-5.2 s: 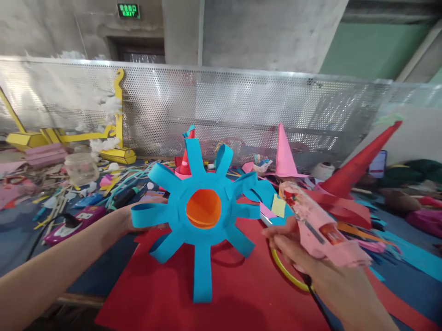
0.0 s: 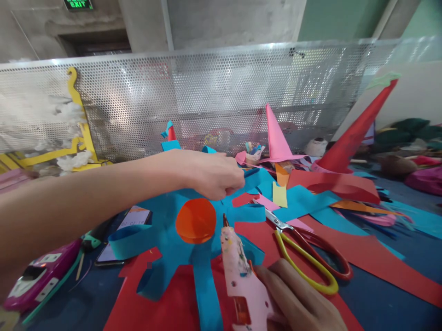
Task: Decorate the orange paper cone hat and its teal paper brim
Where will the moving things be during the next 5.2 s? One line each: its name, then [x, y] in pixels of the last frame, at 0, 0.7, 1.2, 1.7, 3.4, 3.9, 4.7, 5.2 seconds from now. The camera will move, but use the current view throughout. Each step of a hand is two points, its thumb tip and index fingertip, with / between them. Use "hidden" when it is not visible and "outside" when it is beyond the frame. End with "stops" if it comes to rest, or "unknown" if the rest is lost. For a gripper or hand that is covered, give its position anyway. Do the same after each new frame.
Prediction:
orange paper cone hat with teal looped brim: hidden [195, 224] [197, 231] [192, 234] [195, 228] [195, 227] [202, 227] [200, 227]
pink hot glue gun: hidden [308, 234] [308, 251] stops

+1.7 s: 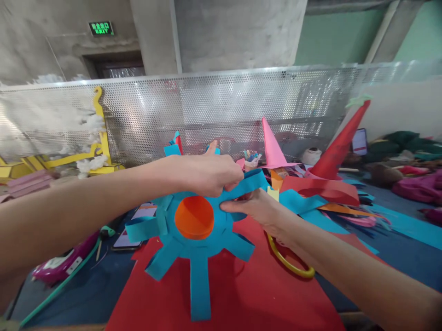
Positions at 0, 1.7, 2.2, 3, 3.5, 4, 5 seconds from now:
orange paper cone hat with teal looped brim: [194, 218] [197, 216] [196, 215] [203, 216] stops
left hand: [216, 181]/[221, 192] [214, 190]/[227, 186] [214, 187]/[223, 192] [218, 167]/[223, 161] [168, 204]/[153, 209] [172, 201]/[156, 205] [172, 205]/[160, 211]
right hand: [221, 205]/[224, 200] [228, 212]/[229, 207] [225, 214]/[232, 212] [227, 204]/[226, 197] [232, 205]/[230, 205] [233, 209]/[237, 207] [198, 192]/[196, 199]

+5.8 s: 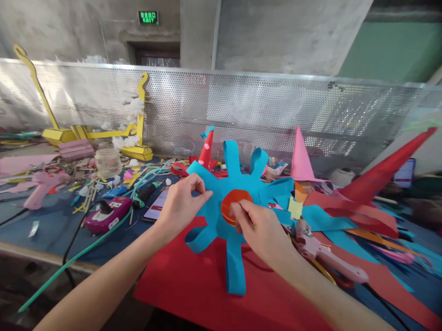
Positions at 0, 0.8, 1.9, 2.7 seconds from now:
orange paper cone hat with teal looped brim: [235, 208] [232, 209] [244, 213] [244, 213]
left hand: [210, 192]/[201, 195] [215, 196]/[204, 199] [193, 212]/[182, 195] [253, 307]/[272, 314]
right hand: [232, 203]/[235, 220] [228, 201]/[224, 203] [281, 196]/[280, 204] [274, 314]/[262, 294]

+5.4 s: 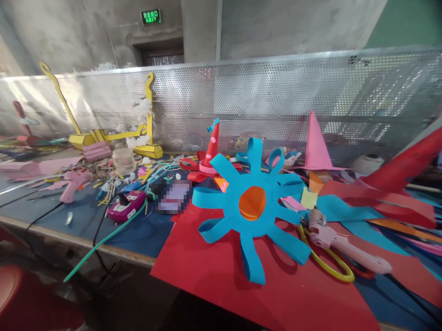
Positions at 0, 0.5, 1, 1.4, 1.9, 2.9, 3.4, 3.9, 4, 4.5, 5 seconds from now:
orange paper cone hat with teal looped brim: [252, 203] [252, 203] [252, 205] [250, 201] [245, 203] [248, 206] [247, 201] [247, 192] [251, 186] [265, 141] [248, 195]

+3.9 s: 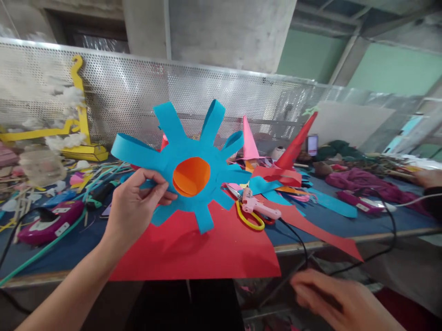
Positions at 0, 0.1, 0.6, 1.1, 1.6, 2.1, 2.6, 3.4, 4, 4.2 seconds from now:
orange paper cone hat with teal looped brim: [191, 177] [193, 172] [204, 136] [200, 184] [197, 188] [196, 187] [199, 185] [191, 171] [186, 172] [183, 166]
left hand: [172, 183]/[164, 184] [172, 179]/[163, 179] [189, 169]/[196, 170] [187, 219]/[195, 214] [168, 209]/[178, 209] unknown
right hand: [296, 289]/[294, 297] [273, 249]/[268, 254] [227, 218]/[220, 216] [235, 247]/[225, 253] [223, 194]/[222, 184] [197, 184]/[203, 168] [199, 182]/[203, 171] [196, 165]/[206, 150] [234, 197]/[231, 196] [240, 193]/[236, 191]

